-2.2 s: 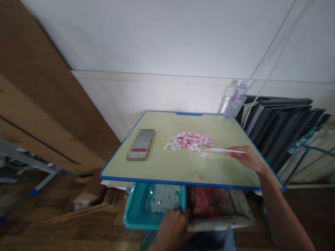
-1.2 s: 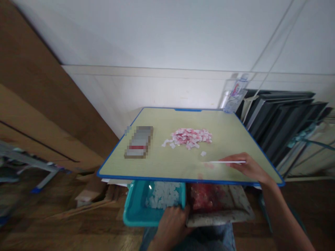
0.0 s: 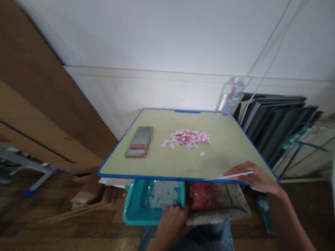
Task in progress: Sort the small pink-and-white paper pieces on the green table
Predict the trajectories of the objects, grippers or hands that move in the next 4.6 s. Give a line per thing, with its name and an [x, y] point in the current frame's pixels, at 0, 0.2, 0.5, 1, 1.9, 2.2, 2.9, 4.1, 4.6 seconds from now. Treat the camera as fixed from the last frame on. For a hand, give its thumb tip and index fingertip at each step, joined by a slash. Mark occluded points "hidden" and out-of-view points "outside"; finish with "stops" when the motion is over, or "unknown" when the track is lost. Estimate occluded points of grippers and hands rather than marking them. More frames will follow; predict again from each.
white plastic scraper card: [231, 176] [226, 156] [224, 164] [219, 170] [215, 172] [196, 169] [215, 166] [209, 154] [210, 160]
small white paper square: [202, 153] [202, 153] [199, 160] [184, 164] stops
small white paper square: hidden hidden [198, 164] [196, 167] [193, 168] [177, 169] stops
right hand: [234, 177]/[226, 177] [230, 160]/[224, 160] [225, 164]/[218, 162] [224, 172]/[216, 170] [221, 174]/[211, 173] [205, 171]/[196, 170] [219, 169]/[212, 167] [215, 155]/[215, 155] [216, 162]/[216, 161]

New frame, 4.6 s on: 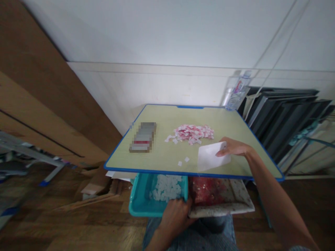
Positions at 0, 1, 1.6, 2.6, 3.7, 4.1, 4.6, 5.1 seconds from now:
white plastic scraper card: [214, 155] [226, 165] [229, 166] [225, 177] [207, 162] [191, 159] [200, 152] [184, 163]
small white paper square: [187, 160] [187, 160] [187, 160] [187, 160] [187, 160] [175, 161] [182, 157] [163, 171]
small white paper square: [180, 163] [180, 163] [180, 163] [180, 163] [180, 163] [180, 163] [180, 163] [155, 172]
right hand: [219, 157]/[219, 157] [230, 169]/[227, 171] [232, 170]/[225, 169] [230, 183]/[219, 181] [210, 165]/[203, 164] [194, 162]/[188, 162] [204, 158]/[201, 158] [187, 167]/[184, 170]

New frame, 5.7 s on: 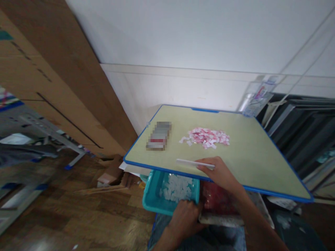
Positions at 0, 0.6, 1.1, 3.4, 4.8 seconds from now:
white plastic scraper card: [195, 163] [203, 142] [195, 140] hidden [195, 139]
right hand: [199, 166]/[193, 166] [207, 147]/[203, 145] [201, 143]/[196, 140] unknown

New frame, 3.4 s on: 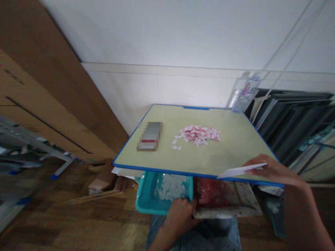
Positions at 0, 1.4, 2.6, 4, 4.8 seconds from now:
white plastic scraper card: hidden [185, 137] [183, 140] [176, 167] [225, 145]

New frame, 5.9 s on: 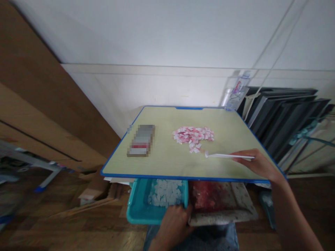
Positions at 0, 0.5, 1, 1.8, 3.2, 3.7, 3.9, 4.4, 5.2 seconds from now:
white plastic scraper card: [231, 156] [235, 152] [241, 150] [193, 166] [215, 153] [225, 154] [224, 148] [219, 148] [222, 147]
small white paper square: [207, 154] [212, 150] [215, 150] [174, 170] hidden hidden hidden hidden hidden
right hand: [235, 160]/[229, 158] [239, 157]/[234, 157] [245, 156]/[242, 155] [201, 168]/[194, 168] [219, 157]/[215, 156] [229, 158]/[225, 158] [228, 153]/[226, 152] [223, 151]/[219, 150] [225, 150]/[220, 149]

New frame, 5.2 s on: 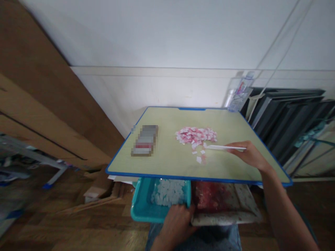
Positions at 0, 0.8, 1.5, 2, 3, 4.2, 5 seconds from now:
white plastic scraper card: [225, 147] [226, 156] [229, 161] [233, 170] [231, 163] [228, 140] [233, 144]
small pink paper square: [204, 159] [205, 162] [209, 169] [212, 182] hidden hidden hidden
right hand: [228, 151]/[223, 150] [230, 158]/[224, 158] [232, 165]/[226, 163] [238, 174]/[231, 172] [238, 167]/[239, 167] [232, 144]/[230, 144] [236, 146]/[232, 145]

